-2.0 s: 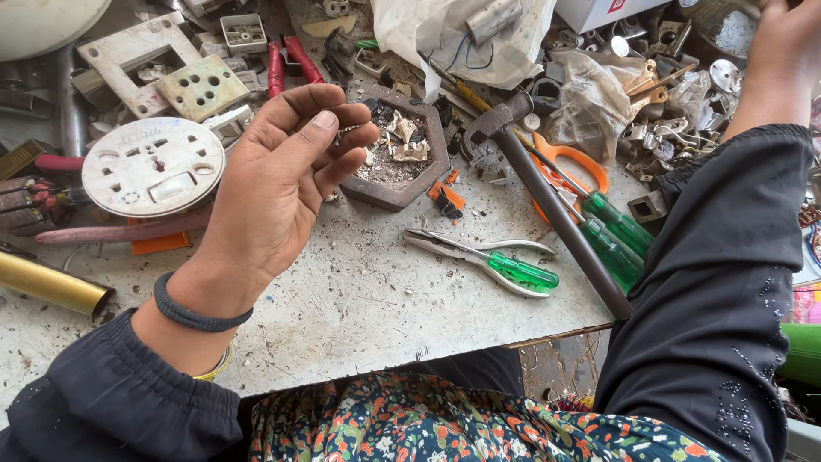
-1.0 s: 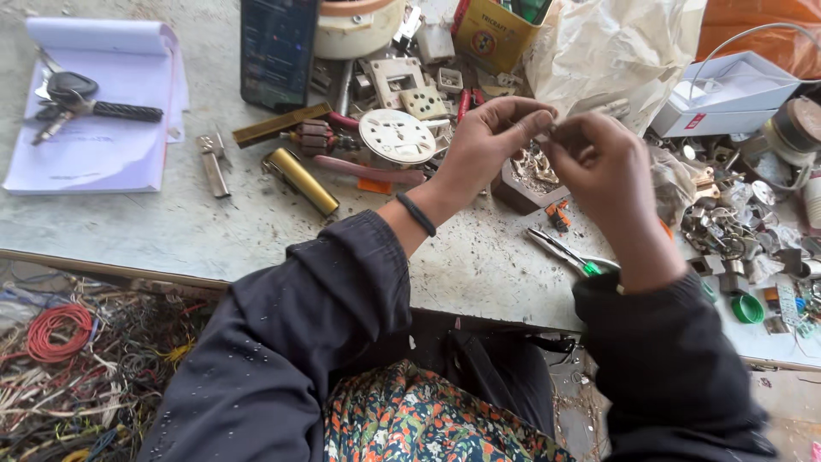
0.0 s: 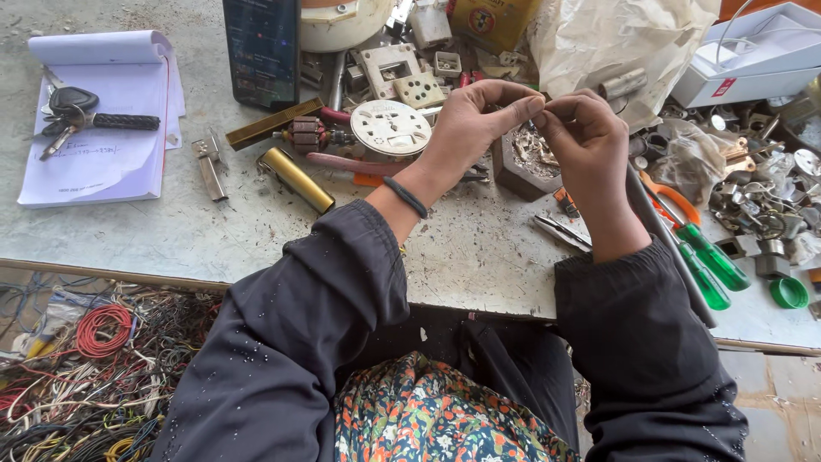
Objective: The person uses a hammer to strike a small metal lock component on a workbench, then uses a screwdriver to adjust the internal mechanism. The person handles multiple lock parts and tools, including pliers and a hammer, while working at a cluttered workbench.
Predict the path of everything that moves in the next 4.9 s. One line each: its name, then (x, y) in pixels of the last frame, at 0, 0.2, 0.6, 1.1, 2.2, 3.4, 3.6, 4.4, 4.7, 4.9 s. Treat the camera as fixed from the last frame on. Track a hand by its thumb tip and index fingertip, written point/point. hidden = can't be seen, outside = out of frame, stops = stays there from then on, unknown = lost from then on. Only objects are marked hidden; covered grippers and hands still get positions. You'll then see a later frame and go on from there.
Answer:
small green-handled screwdriver: (590, 246) (590, 246) (590, 246) (606, 242) (564, 216) (571, 221) (571, 221) (563, 216) (585, 215) (601, 209)
small metal lock component: (540, 109) (536, 101) (527, 90) (546, 96) (564, 147) (554, 152) (557, 150) (551, 157) (558, 143) (565, 158)
left hand: (530, 103)/(536, 96) (526, 97)/(531, 98) (517, 85)/(525, 88) (536, 100)/(543, 95) (556, 141)/(560, 135) (555, 137)/(561, 131) (556, 139)/(560, 133) (548, 164)/(553, 151) (555, 142)/(561, 130) (557, 148)/(562, 141)
right hand: (539, 114)/(539, 111) (532, 115)/(535, 108) (637, 170)/(644, 160) (610, 248)/(622, 239) (563, 230)/(567, 208) (563, 234)/(573, 211) (562, 232)/(572, 209) (556, 231)/(567, 209) (579, 223)/(584, 208) (582, 211)/(595, 201)

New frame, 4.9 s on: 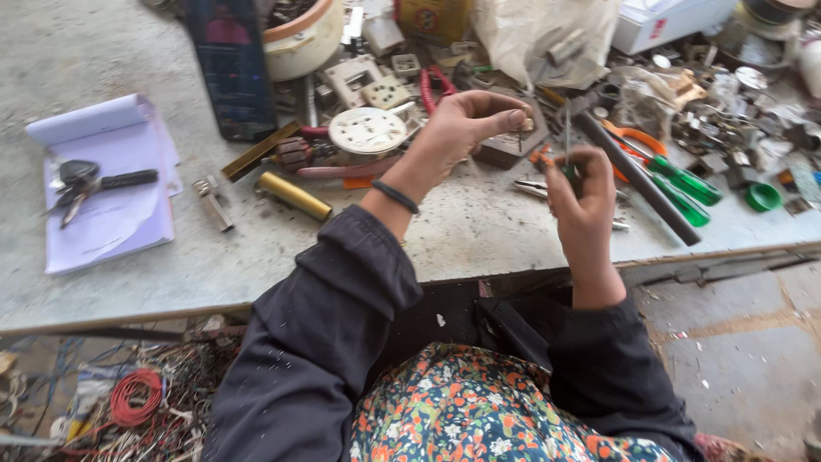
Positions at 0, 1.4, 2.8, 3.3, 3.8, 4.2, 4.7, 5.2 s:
small green-handled screwdriver: (568, 164) (542, 142) (527, 164) (526, 167) (524, 170) (524, 172) (523, 170) (547, 167)
small metal lock component: (526, 126) (523, 116) (503, 107) (503, 108) (501, 114) (495, 119) (493, 116) (514, 112)
left hand: (516, 118)/(520, 112) (516, 100)/(524, 95) (501, 93)/(511, 85) (498, 98)/(507, 92) (500, 106)/(503, 98) (497, 112)/(494, 106) (494, 110)/(489, 106) (505, 105)/(510, 100)
right hand: (552, 170)/(562, 159) (518, 141)/(524, 145) (522, 170)/(519, 147) (517, 175)/(516, 150) (519, 177)/(515, 155) (508, 177)/(515, 148) (516, 173)/(520, 155) (524, 166)/(537, 157)

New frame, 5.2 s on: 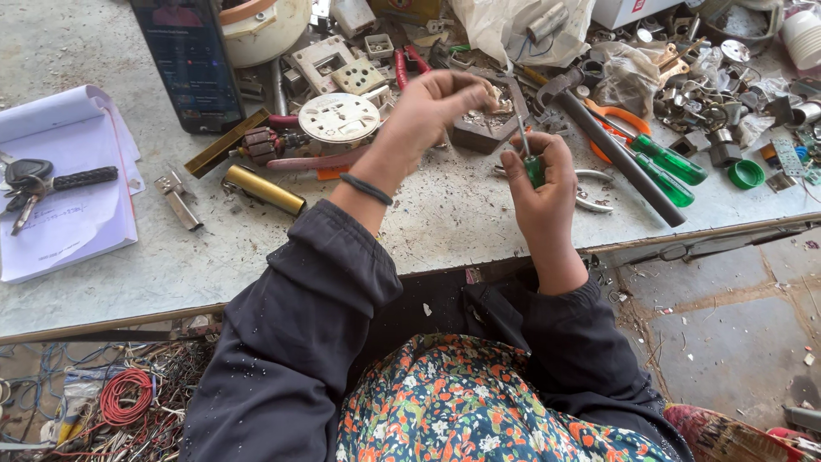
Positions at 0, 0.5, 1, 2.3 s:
small green-handled screwdriver: (529, 155) (530, 159) (535, 157) (546, 155)
small metal lock component: (493, 99) (511, 135) (515, 133) (521, 148)
left hand: (484, 92)/(489, 86) (505, 121)/(509, 117) (510, 122)/(513, 115) (521, 142)/(521, 132)
right hand: (505, 155)/(519, 145) (504, 157)/(513, 161) (510, 150)/(516, 159) (521, 149)/(526, 153)

